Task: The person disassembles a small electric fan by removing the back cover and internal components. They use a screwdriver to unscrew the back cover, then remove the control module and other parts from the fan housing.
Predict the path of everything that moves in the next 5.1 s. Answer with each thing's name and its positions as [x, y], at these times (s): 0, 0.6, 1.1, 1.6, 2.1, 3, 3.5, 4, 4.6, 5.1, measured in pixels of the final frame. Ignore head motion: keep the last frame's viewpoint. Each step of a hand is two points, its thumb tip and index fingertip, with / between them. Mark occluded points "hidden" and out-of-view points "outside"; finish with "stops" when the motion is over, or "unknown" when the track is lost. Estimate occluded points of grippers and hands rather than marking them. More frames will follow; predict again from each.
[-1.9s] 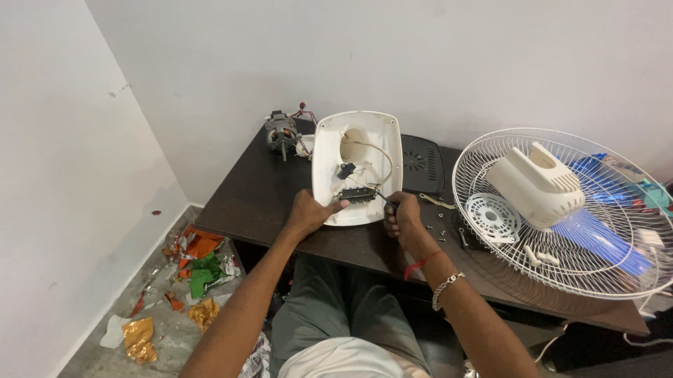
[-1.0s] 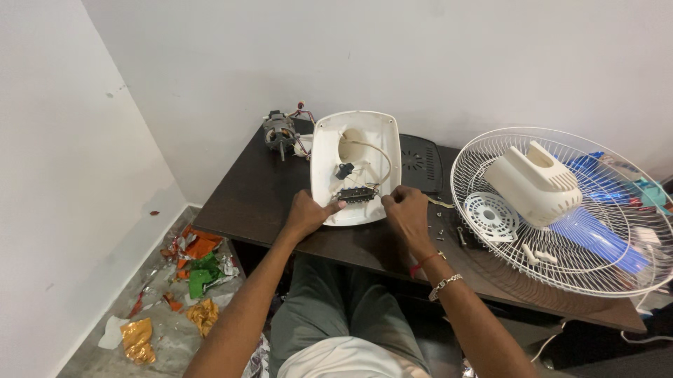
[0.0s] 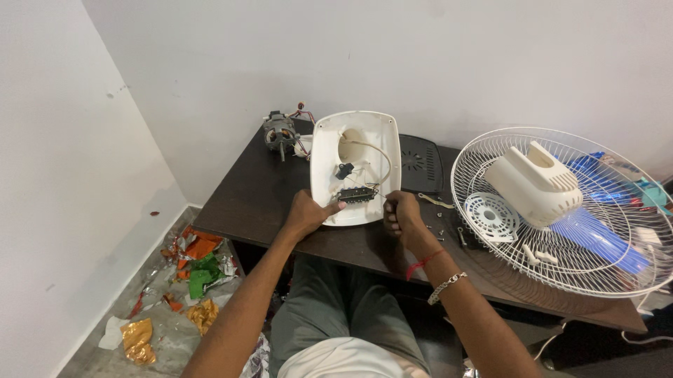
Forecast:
left hand: [345, 206]/[333, 201] [343, 207]/[329, 203] [345, 206]/[330, 203] [343, 205]/[331, 202] [344, 204]/[330, 203] [333, 200]/[328, 187] [326, 203]/[325, 183] stops
right hand: [389, 196]/[392, 209] [381, 203]/[389, 209] [380, 204]/[387, 205] [383, 221]/[381, 212] [389, 192]/[391, 207] [385, 194]/[387, 203] [391, 191]/[386, 205] [382, 200]/[390, 205] [383, 201]/[389, 203] [373, 199]/[391, 205]

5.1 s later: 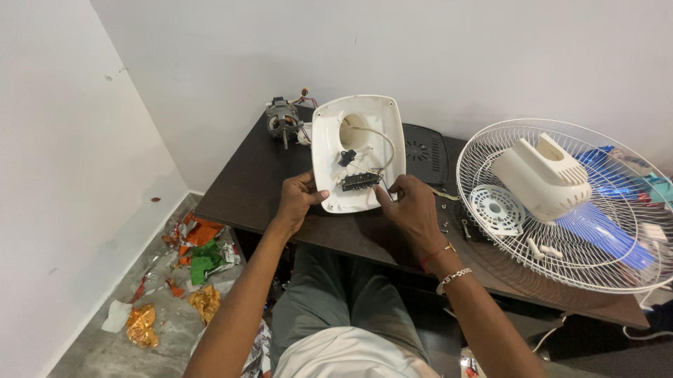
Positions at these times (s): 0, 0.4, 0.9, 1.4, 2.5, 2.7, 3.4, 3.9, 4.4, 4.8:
small thin screwdriver: [385, 184] [388, 182] [385, 179] [386, 180] [387, 178] [386, 178] [402, 179] [386, 172] [405, 174] [441, 196]
right hand: [378, 188]/[396, 195] [397, 181]/[403, 197] [385, 180]/[396, 191] [387, 179]/[392, 199] [385, 181]/[390, 189] [386, 182]/[389, 189] [400, 180]/[397, 183] [382, 175]/[389, 177] [396, 171]/[399, 172] [432, 202]/[432, 195]

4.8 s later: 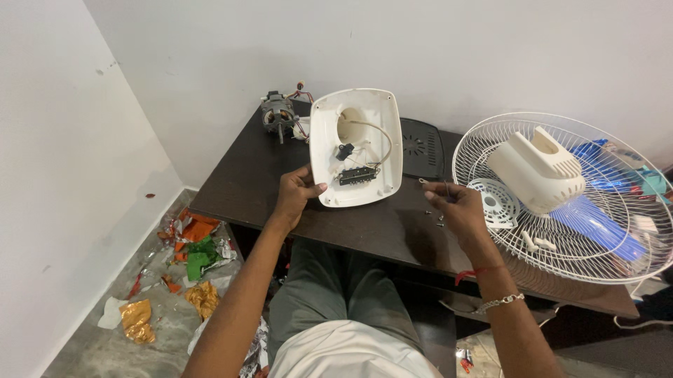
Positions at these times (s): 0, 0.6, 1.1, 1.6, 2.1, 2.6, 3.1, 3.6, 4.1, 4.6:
small thin screwdriver: [437, 190] hidden hidden hidden [426, 206] [434, 163] [438, 162] [442, 161] [403, 164] [372, 148]
left hand: [327, 186]/[326, 165] [327, 187]/[327, 166] [327, 187]/[326, 165] [327, 186]/[326, 165] [330, 184]/[324, 157] [329, 185]/[326, 166] [325, 183]/[322, 163] [324, 185]/[320, 161] [318, 169]/[296, 147] [324, 168]/[297, 135]
right hand: [429, 196]/[429, 189] [438, 220]/[439, 212] [407, 214]/[410, 202] [422, 211]/[428, 204] [409, 199]/[408, 191] [426, 170]/[428, 164] [413, 189]/[406, 184] [432, 168]/[436, 158] [404, 174]/[404, 167] [367, 162]/[369, 156]

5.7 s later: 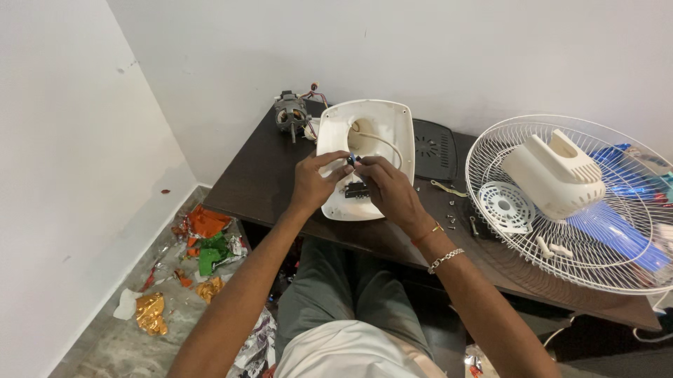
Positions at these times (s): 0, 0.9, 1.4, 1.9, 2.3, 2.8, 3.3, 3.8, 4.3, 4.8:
small thin screwdriver: [352, 162] [348, 162] [349, 161] hidden hidden hidden hidden [351, 164] [353, 161] [367, 157]
right hand: [360, 175]/[357, 166] [363, 182]/[352, 170] [369, 176]/[356, 160] [361, 177]/[350, 169] [354, 178]/[354, 166] [352, 169]/[347, 153] [358, 177]/[356, 165] [355, 181]/[352, 165] [374, 185]/[354, 174] [370, 161]/[370, 148]

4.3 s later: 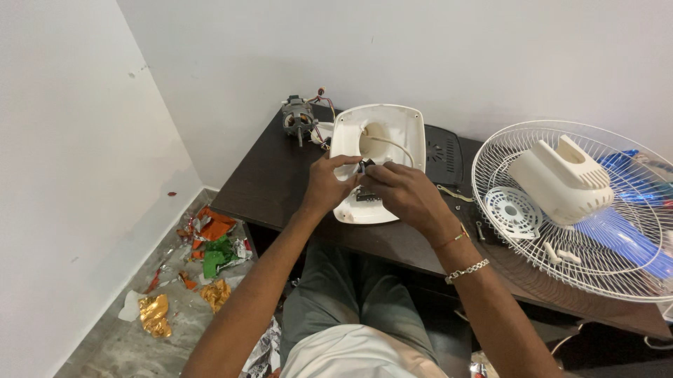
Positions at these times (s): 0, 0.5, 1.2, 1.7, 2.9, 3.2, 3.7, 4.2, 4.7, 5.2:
small thin screwdriver: [363, 166] [376, 162] [365, 167] [366, 165] [368, 168] [370, 169] [386, 166] [401, 163] hidden hidden
small black capacitor: [366, 165] [366, 165] [368, 166] [366, 166] [367, 170] [367, 172] [368, 173] [370, 175] [371, 180] [368, 182]
left hand: [363, 176]/[360, 157] [369, 176]/[360, 159] [371, 183]/[362, 159] [368, 180]/[364, 156] [370, 182]/[367, 158] [370, 181]/[368, 158] [370, 185]/[370, 161] [374, 190]/[369, 164] stops
right hand: [383, 189]/[364, 178] [379, 166]/[379, 153] [374, 180]/[370, 170] [373, 171]/[376, 160] [379, 175]/[373, 164] [377, 172]/[380, 150] [379, 168]/[384, 156] [407, 158]/[405, 151] [369, 179]/[375, 169] [371, 177]/[376, 176]

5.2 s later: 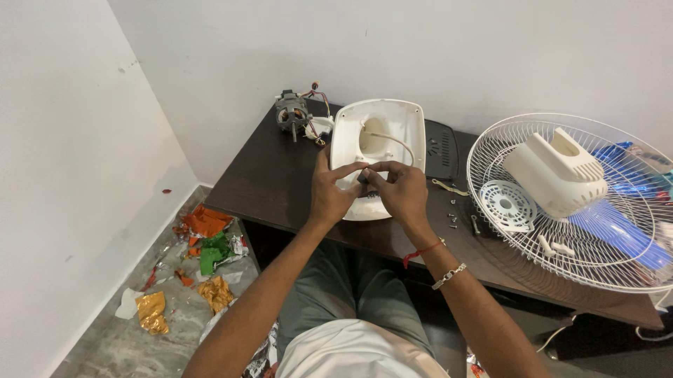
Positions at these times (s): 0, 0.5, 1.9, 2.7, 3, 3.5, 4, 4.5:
white plastic fan base housing: [377, 159] [378, 158] [380, 159] [364, 158] stops
small black capacitor: [365, 176] [364, 177] [366, 177] [347, 168] [346, 166] stops
left hand: [366, 186]/[365, 164] [371, 189]/[366, 165] [369, 189]/[366, 166] [352, 181]/[341, 158] [350, 181]/[339, 160] [352, 180]/[341, 159] [353, 181]/[341, 159] [355, 178]/[348, 158]
right hand: [368, 172]/[373, 170] [371, 171]/[369, 174] [373, 178]/[382, 170] [433, 184]/[438, 188] [428, 189]/[433, 183] [425, 192]/[429, 179] [430, 182]/[438, 171] [419, 162]/[425, 155]

